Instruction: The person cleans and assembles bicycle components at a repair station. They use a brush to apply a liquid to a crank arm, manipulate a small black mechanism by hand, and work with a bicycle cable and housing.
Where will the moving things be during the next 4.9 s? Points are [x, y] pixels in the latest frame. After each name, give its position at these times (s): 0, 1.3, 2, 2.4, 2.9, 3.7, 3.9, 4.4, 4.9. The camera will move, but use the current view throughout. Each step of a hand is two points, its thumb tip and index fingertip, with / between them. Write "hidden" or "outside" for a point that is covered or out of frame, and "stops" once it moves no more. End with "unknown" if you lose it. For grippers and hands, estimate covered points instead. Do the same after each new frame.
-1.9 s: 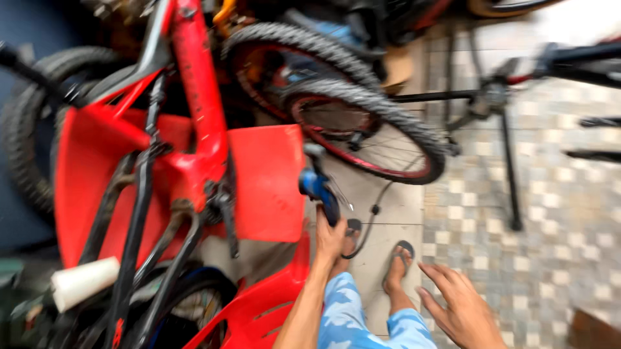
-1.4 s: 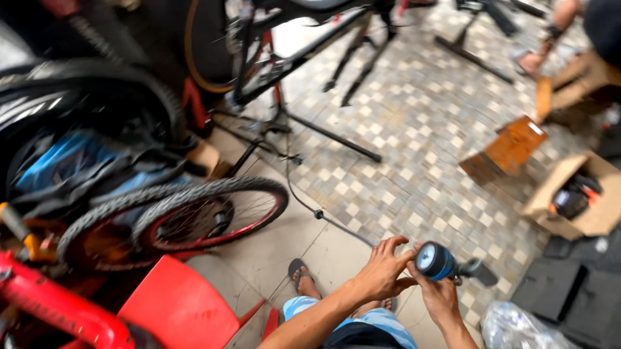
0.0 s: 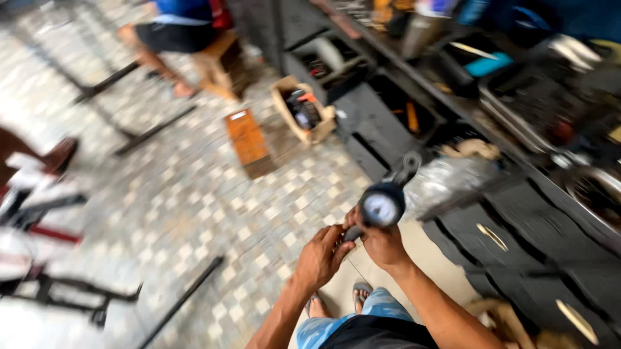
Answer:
blue tire inflator with pressure gauge: [382, 205] [550, 136] [531, 28] [528, 33] [599, 28] stops
black air hose with brass coupler: [342, 239] [456, 184] [443, 113] [420, 89] [421, 92] [388, 107] [393, 99] [399, 91] [405, 105]
left hand: [352, 243]/[344, 227] [469, 183]/[458, 179] [453, 113]/[445, 109] [430, 89]/[423, 87] [430, 92]/[423, 88] [434, 64]/[424, 60] [439, 52]/[429, 47] [456, 30]/[444, 26] [474, 33]/[464, 30]
right hand: [359, 218]/[359, 217] [527, 164]/[536, 160] [510, 54]/[528, 50] [506, 62]/[527, 62] [458, 47]/[460, 47] [445, 32]/[449, 26] [440, 37]/[446, 30] outside outside

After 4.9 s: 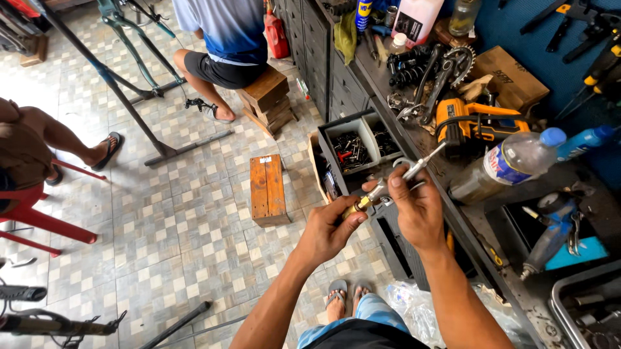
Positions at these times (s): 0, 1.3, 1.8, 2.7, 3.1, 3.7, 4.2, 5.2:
black air hose with brass coupler: [233, 321] outside outside outside outside outside [223, 342] outside
silver air blow gun: [398, 178] hidden hidden outside outside outside outside outside
black suspension link with bearings: outside outside outside outside [563, 255] [291, 303] [263, 316] [270, 309]
left hand: [363, 218]/[359, 205] [614, 281]/[612, 266] outside outside [579, 281]/[594, 252] [302, 316]/[292, 308] [266, 324]/[256, 321] [272, 320]/[266, 318]
right hand: [397, 178]/[392, 181] outside outside outside outside outside/[365, 335] [285, 338]/[296, 329] [284, 331]/[297, 325]

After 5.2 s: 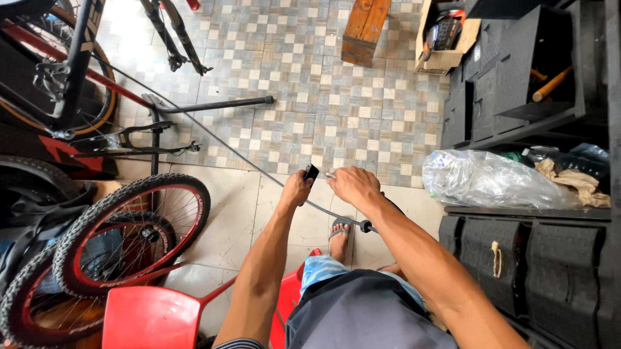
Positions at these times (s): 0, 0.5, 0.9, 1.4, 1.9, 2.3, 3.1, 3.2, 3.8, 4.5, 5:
black air hose with brass coupler: [262, 172] [267, 155] [268, 149] [267, 158] [268, 152] [271, 150] [269, 155] [269, 157] [273, 157] [271, 155] [282, 185]
silver air blow gun: [332, 175] [334, 177] [336, 178] [339, 174] [341, 176] [344, 180] [348, 176] [343, 178] [346, 179] [346, 176] [425, 195]
black suspension link with bearings: [310, 174] [318, 172] [318, 174] [318, 173] [321, 173] [323, 176] [322, 174] [326, 170] [326, 168] [329, 166] [412, 164]
left hand: [313, 178]/[308, 175] [313, 181]/[315, 176] [311, 183]/[316, 177] [314, 180]/[314, 173] [316, 177]/[318, 172] [316, 181]/[320, 173] [323, 185]/[315, 163] [325, 182]/[319, 166] [324, 178]/[320, 166] [325, 175]/[324, 165] [395, 163]/[411, 138]
right hand: [328, 184]/[339, 186] [331, 184]/[344, 186] [336, 185]/[347, 186] [337, 183]/[348, 183] [342, 185]/[354, 186] [343, 184]/[355, 184] [344, 185]/[355, 184] [342, 185]/[354, 185] [344, 185]/[356, 188] [345, 183]/[358, 185] [421, 197]/[426, 193]

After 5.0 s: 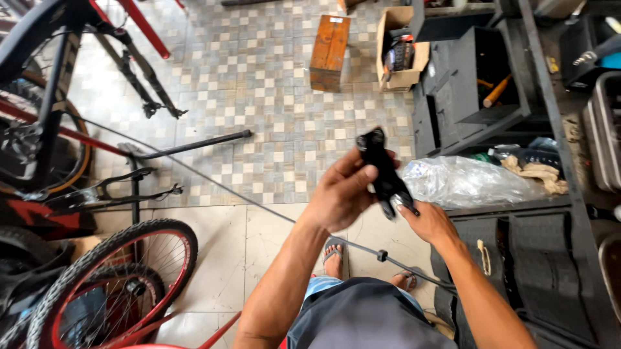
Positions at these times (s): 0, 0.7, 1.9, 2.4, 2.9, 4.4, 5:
black air hose with brass coupler: [267, 209] [278, 215] [260, 149] [260, 166] [267, 184] [262, 181] [262, 167]
silver air blow gun: [404, 204] hidden [332, 186] [334, 187] [333, 177] [330, 189] [332, 184]
black suspension link with bearings: [384, 174] [514, 226] [301, 169] [302, 170] [309, 174] [301, 172] [302, 174]
left hand: [368, 175]/[380, 150] [499, 224]/[486, 174] [308, 166]/[285, 158] [300, 161]/[297, 165] [311, 163]/[311, 168] [304, 165]/[299, 170] [304, 167]/[299, 171]
right hand: [400, 206]/[405, 201] [448, 215]/[465, 197] [337, 190]/[345, 191] [335, 189]/[344, 190] [332, 185]/[339, 185] [331, 197]/[340, 199] [333, 193]/[343, 195]

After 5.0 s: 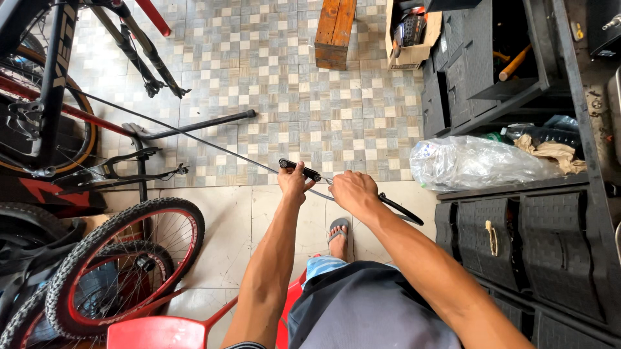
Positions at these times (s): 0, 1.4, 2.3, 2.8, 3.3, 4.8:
black air hose with brass coupler: [257, 164] [254, 190] [238, 197] [243, 202] [237, 193] [241, 202]
silver air blow gun: [329, 180] [441, 156] [466, 161] [494, 149] [413, 179] [483, 181]
black suspension link with bearings: [300, 170] [373, 158] [393, 159] [420, 165] [383, 157] [408, 177]
left hand: [302, 162]/[297, 166] [336, 166]/[335, 142] [360, 174]/[356, 153] [385, 196]/[383, 175] [373, 144]/[372, 125] [368, 193]/[374, 170]
right hand: [331, 190]/[340, 192] [405, 170]/[425, 153] [418, 178]/[433, 163] [441, 169]/[461, 153] [388, 193]/[407, 176] [424, 194]/[448, 176]

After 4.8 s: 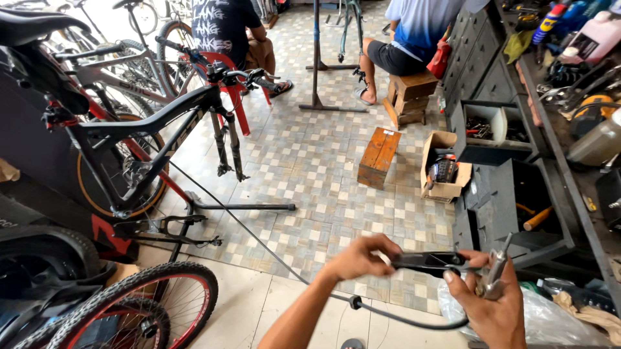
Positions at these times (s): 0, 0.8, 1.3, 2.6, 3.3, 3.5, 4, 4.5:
black air hose with brass coupler: [286, 266] [294, 268] [304, 262] [304, 256] [305, 239] [311, 234] [304, 256] [291, 256]
silver air blow gun: [495, 271] [521, 253] [416, 243] [415, 238] [399, 219] [394, 214] [399, 218] [383, 239]
black suspension link with bearings: [430, 263] [454, 249] [401, 210] [376, 201] [366, 210] [371, 211] [371, 212] [345, 232]
left hand: [395, 274]/[400, 255] [415, 267]/[418, 249] [407, 217]/[410, 201] [385, 212]/[372, 191] [378, 219]/[365, 202] [379, 221]/[367, 200] [377, 224]/[366, 201] [352, 244]/[338, 230]
right hand: [444, 278]/[464, 265] [470, 259]/[491, 247] [392, 252]/[413, 244] [414, 245]/[417, 236] [397, 226]/[405, 221] [393, 225]/[402, 217] [401, 224]/[411, 225] [380, 246]/[387, 245]

